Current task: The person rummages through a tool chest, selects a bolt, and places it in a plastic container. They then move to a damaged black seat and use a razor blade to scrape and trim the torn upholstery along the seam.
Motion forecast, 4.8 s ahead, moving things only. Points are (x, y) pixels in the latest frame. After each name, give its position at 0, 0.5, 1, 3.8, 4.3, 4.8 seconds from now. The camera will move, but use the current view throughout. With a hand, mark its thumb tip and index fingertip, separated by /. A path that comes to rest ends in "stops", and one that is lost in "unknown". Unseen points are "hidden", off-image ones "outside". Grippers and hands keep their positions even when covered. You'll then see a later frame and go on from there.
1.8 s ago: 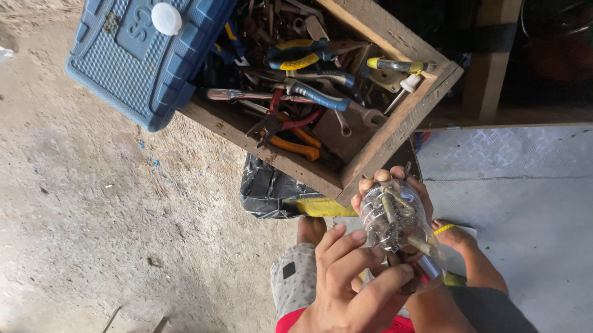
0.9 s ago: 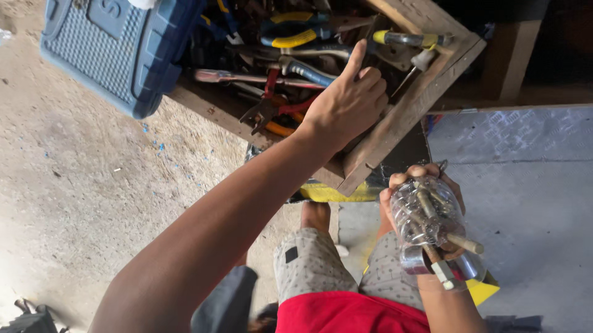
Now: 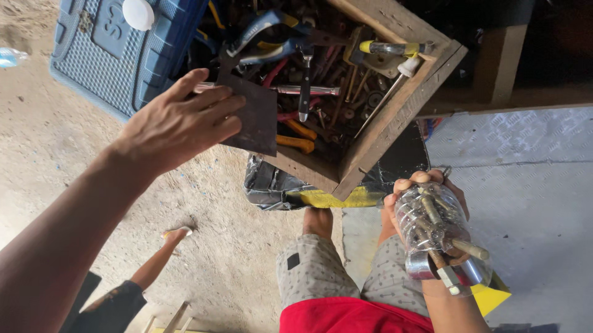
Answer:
clear plastic container of bolts: (435, 231) (431, 231) (428, 229) hidden outside outside
flat dark brown sheet: (248, 113) (243, 87) stops
blue and grey handled pliers: (264, 39) (278, 35) stops
left hand: (213, 126)/(231, 120) (192, 85)/(188, 74) (310, 245)/(287, 172) unknown
right hand: (445, 177)/(438, 177) (437, 176)/(429, 176) (438, 173)/(429, 171) (454, 153)/(452, 150) (457, 150)/(452, 149) (409, 166)/(411, 156)

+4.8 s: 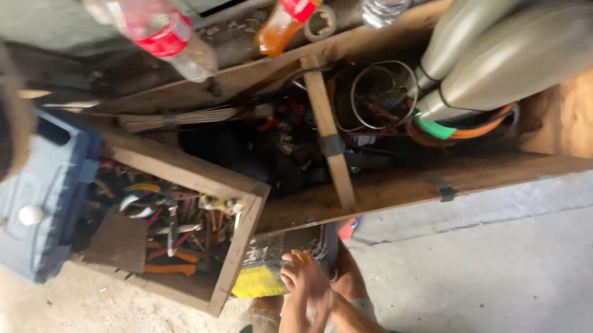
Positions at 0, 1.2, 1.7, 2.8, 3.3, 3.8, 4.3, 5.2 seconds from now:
peeling black seat cushion with strap: (278, 259) (273, 250) (275, 248) (270, 278) (290, 289) (383, 301) (572, 316) outside
left hand: (287, 257)/(270, 243) (226, 274)/(230, 281) (206, 296)/(204, 271) outside outside outside unknown
right hand: (278, 274)/(279, 265) (238, 294)/(241, 292) (224, 305)/(228, 297) outside outside outside unknown

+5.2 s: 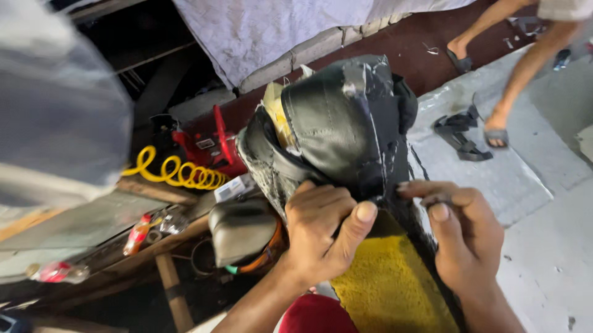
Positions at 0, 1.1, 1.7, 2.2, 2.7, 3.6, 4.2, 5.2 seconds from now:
peeling black seat cushion with strap: (338, 166) outside outside outside outside outside outside outside
left hand: (372, 205)/(348, 229) outside outside outside outside outside outside outside
right hand: (438, 203)/(432, 205) outside outside outside outside outside outside outside

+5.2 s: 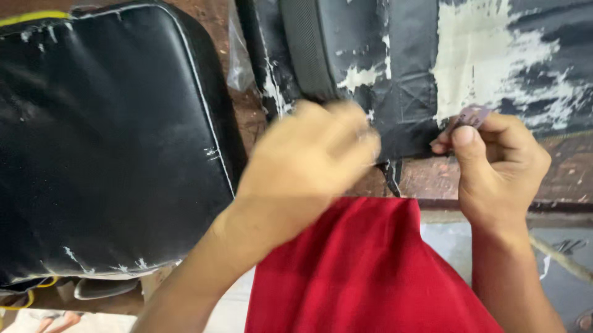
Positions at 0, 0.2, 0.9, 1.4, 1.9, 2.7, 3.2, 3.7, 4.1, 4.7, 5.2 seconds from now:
peeling black seat cushion with strap: (445, 56) (454, 57) (454, 57) (454, 57) (454, 57) (445, 72) (429, 85) (430, 80) (428, 81) (435, 68) outside
razor blade: (471, 118) (451, 135) (444, 143) (381, 149) (439, 145) (401, 146) (369, 165) (369, 171) (365, 173) (378, 170) (425, 112)
left hand: (358, 155)/(362, 142) (353, 168)/(349, 165) (345, 166)/(341, 166) (348, 164)/(338, 160) (362, 154)/(354, 134) (340, 153)/(326, 167) (347, 157)/(329, 171) (349, 164)/(329, 177) (344, 164)/(339, 173) (348, 166)/(333, 177) (325, 67)/(281, 14)
right hand: (463, 124)/(462, 125) (444, 143)/(451, 139) (436, 153)/(441, 151) (382, 162)/(375, 156) (434, 162)/(438, 153) (404, 160)/(405, 149) (373, 171)/(379, 168) (374, 176)/(378, 172) (369, 177)/(371, 172) (382, 178)/(388, 173) (423, 126)/(436, 113)

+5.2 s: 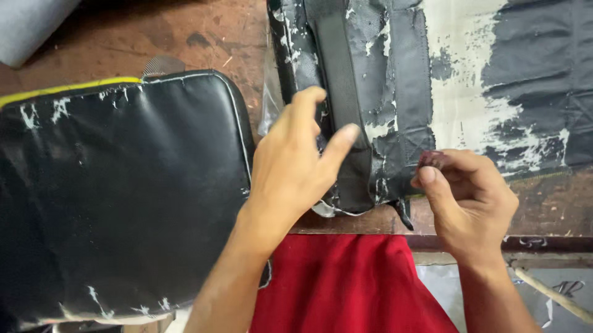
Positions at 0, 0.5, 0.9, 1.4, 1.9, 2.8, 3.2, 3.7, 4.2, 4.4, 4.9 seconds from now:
peeling black seat cushion with strap: (445, 83) (419, 117) (419, 120) (412, 126) (432, 115) (434, 106) (426, 105) (414, 109) (419, 104) (421, 103) (422, 99)
razor blade: (430, 161) (441, 177) (387, 194) (402, 189) (371, 248) (384, 142) (348, 151) (337, 150) (332, 151) (337, 151) (341, 148)
left hand: (354, 129)/(322, 92) (333, 206)/(333, 209) (334, 228)/(341, 213) (343, 219)/(339, 215) (391, 157)/(333, 116) (333, 138)/(300, 106) (329, 155)/(302, 118) (331, 158)/(305, 127) (329, 160)/(304, 129) (328, 160)/(304, 129) (333, 154)/(305, 121)
right hand: (430, 172)/(439, 161) (440, 179)/(449, 173) (392, 203)/(388, 199) (408, 193)/(403, 195) (382, 259)/(376, 253) (387, 147)/(391, 140) (360, 161)/(360, 134) (346, 159)/(342, 140) (342, 159)/(336, 145) (352, 161)/(348, 145) (348, 154)/(343, 136)

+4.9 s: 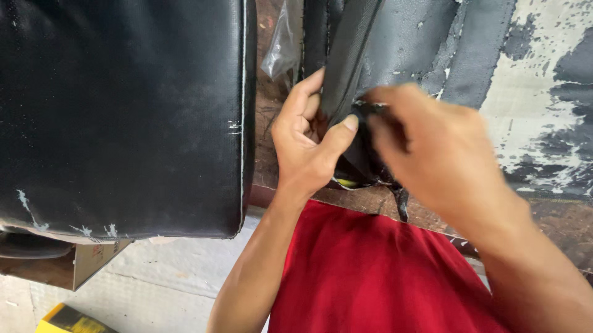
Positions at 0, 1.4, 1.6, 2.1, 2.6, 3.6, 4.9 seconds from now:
peeling black seat cushion with strap: (491, 74) (469, 106) (477, 111) (478, 127) (458, 143) (449, 153) (448, 152)
razor blade: (369, 109) (414, 187) (408, 197) (403, 216) (375, 199) (370, 194) (366, 191)
left hand: (356, 114)/(334, 64) (365, 171)/(346, 182) (370, 166)/(349, 175) (357, 187)/(376, 182) (357, 180)/(378, 180) (352, 179)/(372, 179) (343, 190)/(364, 183)
right hand: (375, 119)/(376, 96) (411, 198)/(414, 191) (403, 203)/(407, 196) (396, 218)/(398, 211) (373, 208)/(382, 202) (370, 204)/(375, 199) (367, 201)/(377, 197)

